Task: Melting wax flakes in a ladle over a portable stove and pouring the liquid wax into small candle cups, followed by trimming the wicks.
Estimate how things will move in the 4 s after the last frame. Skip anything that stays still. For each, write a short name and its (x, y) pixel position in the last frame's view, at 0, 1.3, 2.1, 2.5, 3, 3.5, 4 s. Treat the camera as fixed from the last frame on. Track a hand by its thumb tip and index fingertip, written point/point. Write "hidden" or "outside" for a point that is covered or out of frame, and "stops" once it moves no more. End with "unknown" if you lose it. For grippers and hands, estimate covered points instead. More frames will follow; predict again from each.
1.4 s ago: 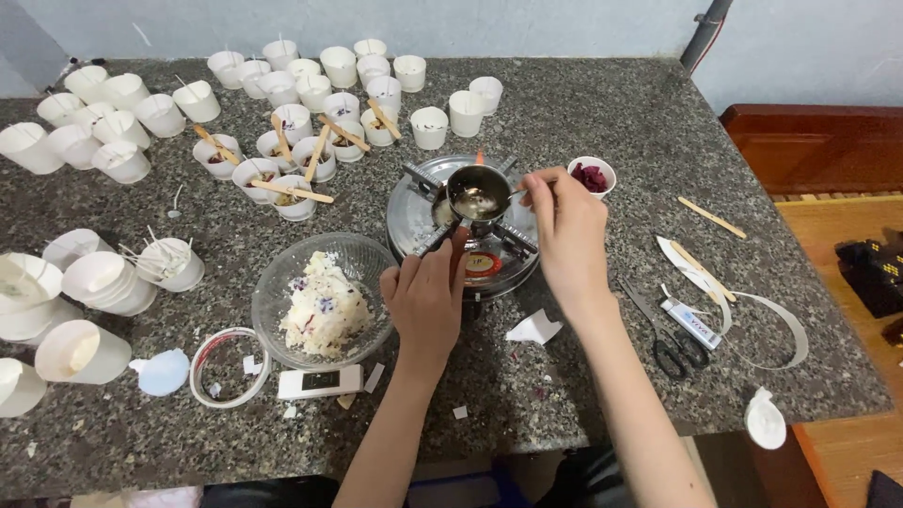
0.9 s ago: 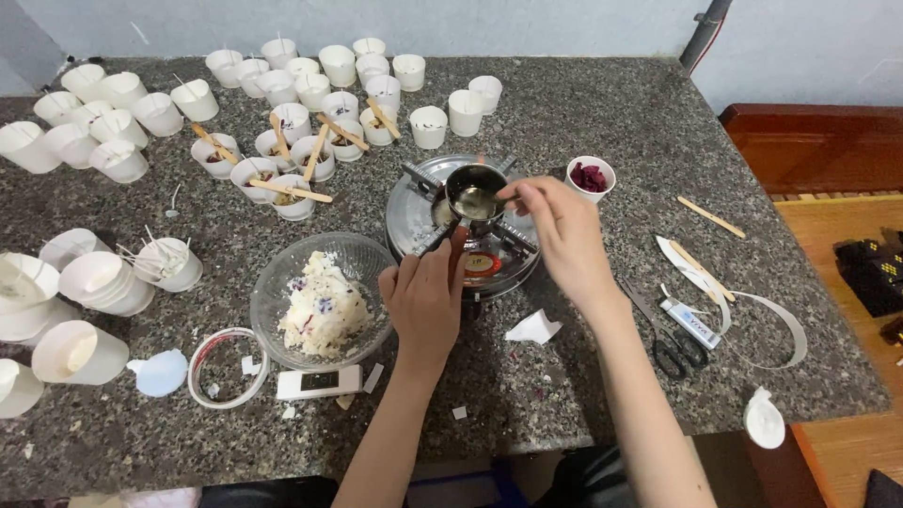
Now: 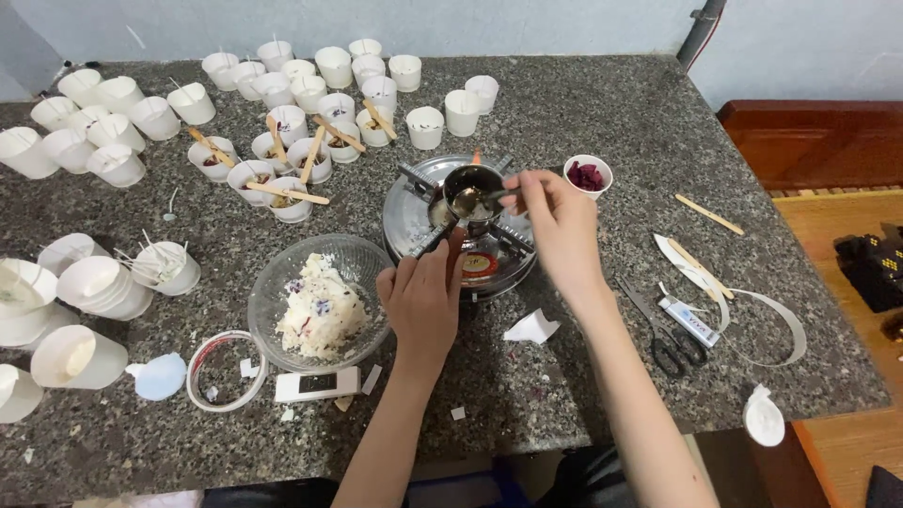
metal spoon: (495, 195) (482, 204) (488, 205) (489, 205) (499, 196) (500, 196) (515, 185)
right hand: (524, 177)/(503, 190) (506, 187)/(490, 200) (506, 193)/(494, 202) (510, 196)/(493, 209) (529, 167)/(510, 188) (533, 170)/(512, 189) (544, 141)/(524, 171)

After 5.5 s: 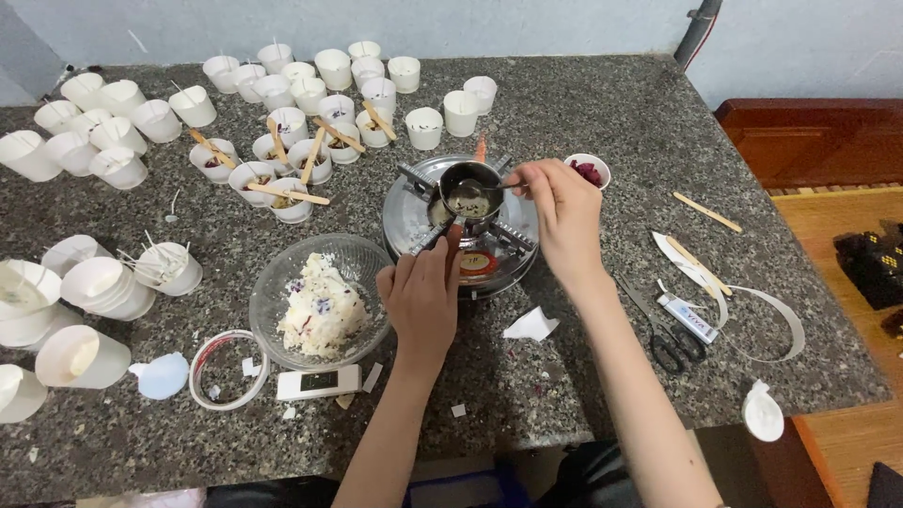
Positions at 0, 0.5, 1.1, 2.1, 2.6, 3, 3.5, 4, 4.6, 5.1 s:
small dark bottle with green label: hidden hidden hidden (582, 229) (608, 201) (558, 162) (495, 188) (503, 178) (585, 226) hidden
right hand: (529, 163)/(510, 184) (530, 166)/(510, 187) (543, 154)/(524, 180) (592, 247)/(616, 212) (596, 205)/(608, 205) (533, 157)/(554, 142) (472, 195)/(488, 178) (491, 187)/(504, 170) (573, 239)/(593, 230) (527, 203)/(518, 192)

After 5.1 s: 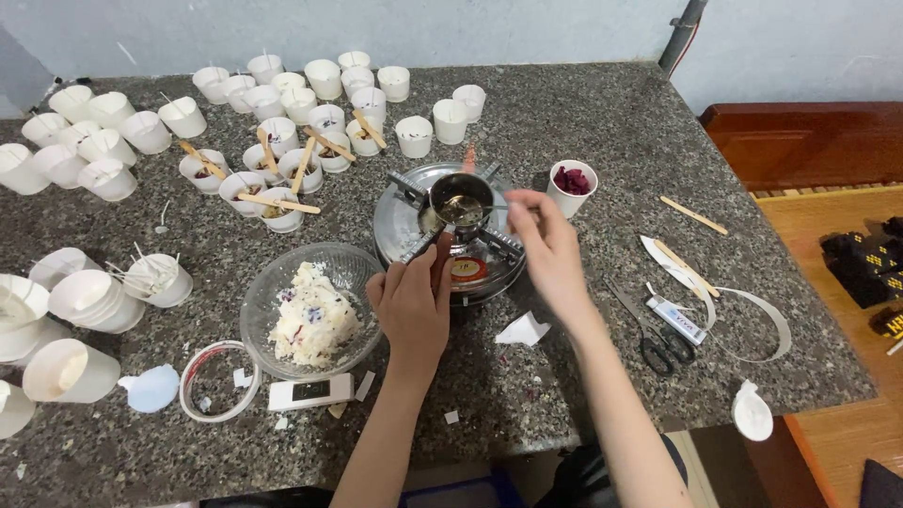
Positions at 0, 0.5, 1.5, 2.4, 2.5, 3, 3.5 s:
small metal ladle with wooden handle: (457, 210) (454, 211) (453, 214) (566, 288) stops
metal spoon: (494, 207) (494, 190) (493, 202) (612, 285) stops
left hand: (452, 261)/(435, 252) (450, 262)/(435, 252) (447, 261)/(430, 253) (561, 346)/(551, 336) (561, 344)/(552, 331) (581, 366)/(561, 321) (559, 393)/(546, 343)
right hand: (514, 210)/(505, 198) (528, 173)/(504, 191) (525, 184)/(502, 198) (570, 354)/(551, 351) (567, 353)/(548, 348) (572, 345)/(561, 337) (558, 356)/(564, 335)

